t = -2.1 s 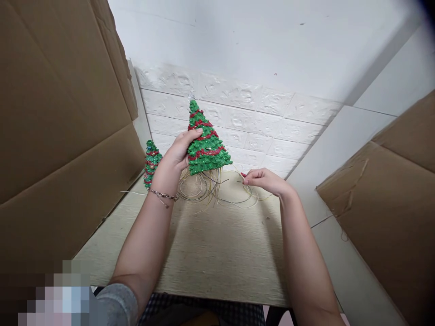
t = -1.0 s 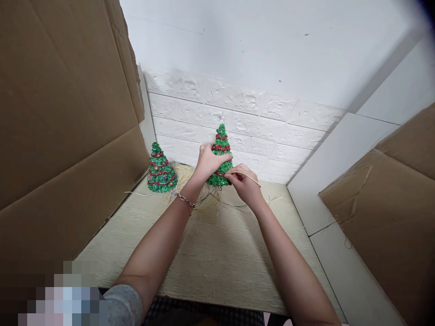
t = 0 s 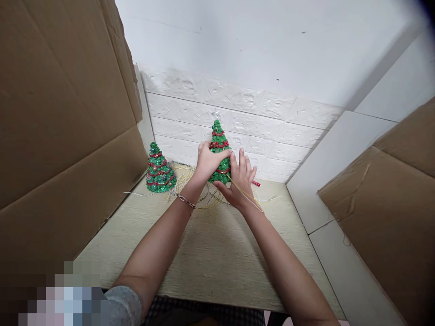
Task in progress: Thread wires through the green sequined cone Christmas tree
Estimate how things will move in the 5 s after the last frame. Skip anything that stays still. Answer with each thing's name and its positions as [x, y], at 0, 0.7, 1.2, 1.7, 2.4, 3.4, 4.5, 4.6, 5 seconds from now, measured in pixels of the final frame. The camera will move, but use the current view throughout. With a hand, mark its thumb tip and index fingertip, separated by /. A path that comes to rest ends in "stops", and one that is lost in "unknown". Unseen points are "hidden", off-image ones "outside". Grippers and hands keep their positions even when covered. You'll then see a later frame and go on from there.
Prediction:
yellow wire: [247, 197] [235, 203] [225, 194] hidden hidden hidden hidden hidden hidden
left hand: [229, 151]/[221, 143] [227, 146]/[218, 141] [227, 147]/[217, 140] [225, 147]/[214, 142] [228, 149]/[215, 141] [228, 151]/[230, 150] [222, 151]/[226, 142] [221, 152]/[225, 143] [220, 140]/[218, 145]
right hand: [214, 179]/[229, 153] [215, 185]/[221, 163] [214, 184]/[211, 169] [214, 185]/[215, 184] [219, 175]/[224, 170] [246, 159]/[241, 157] [245, 178]/[249, 180] [245, 179]/[249, 180] [230, 181]/[244, 178]

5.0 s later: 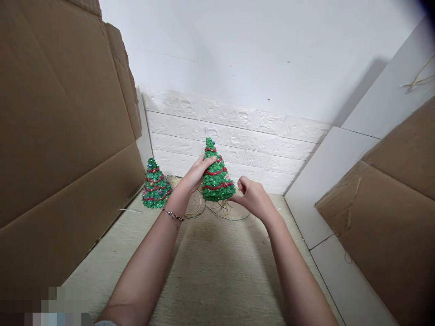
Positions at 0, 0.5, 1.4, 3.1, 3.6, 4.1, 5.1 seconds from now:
green sequined tree with star topper: [215, 174] [210, 174] [212, 174] [195, 165] [195, 163] [206, 167] [214, 175]
short cream wire: [272, 212] [272, 212] [272, 212] [272, 212] [272, 212] [266, 210] [255, 208]
left hand: [218, 157]/[216, 161] [212, 155]/[213, 159] [203, 146]/[216, 153] [205, 152]/[195, 152] [204, 151]/[195, 150] [213, 152]/[204, 150] [222, 162]/[214, 159]
right hand: [229, 196]/[242, 193] [215, 200]/[228, 196] [231, 195]/[238, 199] unknown

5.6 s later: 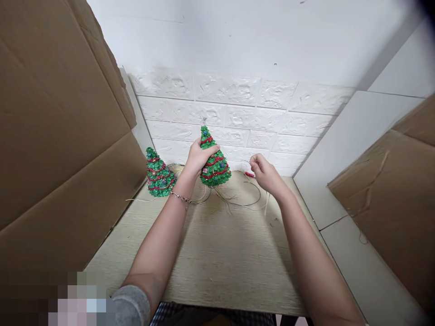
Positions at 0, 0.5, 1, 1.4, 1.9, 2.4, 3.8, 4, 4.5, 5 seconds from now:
short cream wire: [267, 199] [245, 168] [242, 169] [242, 167] [238, 166] [234, 170] [241, 179] [243, 178] [243, 171] [237, 171]
left hand: [220, 148]/[212, 144] [220, 145]/[211, 145] [218, 144]/[209, 145] [220, 142]/[209, 147] [219, 142]/[210, 145] [222, 143]/[213, 144] [220, 141]/[210, 142] [215, 140]/[206, 142] [227, 145]/[219, 146] [222, 141]/[212, 145]
right hand: [252, 164]/[251, 167] [237, 168]/[236, 171] [235, 167]/[235, 171] [236, 165]/[235, 169] [239, 168]/[233, 162] [235, 172]/[229, 164] [242, 181]/[240, 172] [249, 177]/[246, 181] [236, 171]/[238, 172] [233, 171]/[238, 174]

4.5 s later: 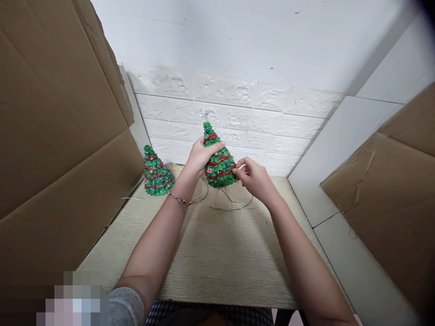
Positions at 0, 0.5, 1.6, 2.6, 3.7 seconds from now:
green sequined tree with star topper: [217, 160] [214, 158] [202, 159] [283, 169] [283, 171]
left hand: [226, 143]/[217, 144] [221, 139]/[211, 143] [191, 130]/[201, 135] [295, 158]/[288, 154] [272, 157]/[276, 149]
right hand: [234, 169]/[236, 170] [231, 169]/[236, 172] [215, 195]/[206, 177] [284, 188]/[280, 187] [227, 216]/[199, 223]

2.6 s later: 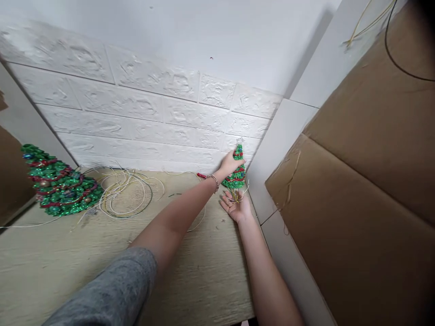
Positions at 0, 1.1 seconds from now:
left hand: [246, 160]/[241, 156] [223, 160]/[227, 152]
right hand: [237, 191]/[232, 191] [147, 245]/[110, 260]

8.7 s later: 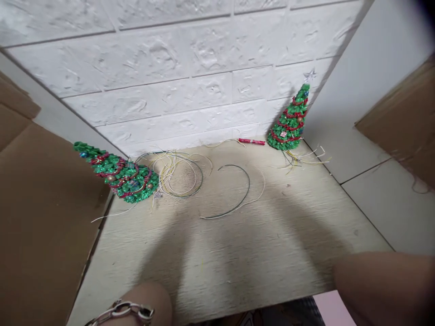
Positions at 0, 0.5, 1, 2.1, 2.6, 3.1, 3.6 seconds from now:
green sequined tree without topper: [122, 176] [122, 176] [122, 176] [122, 176] [115, 168] [105, 158] [204, 136]

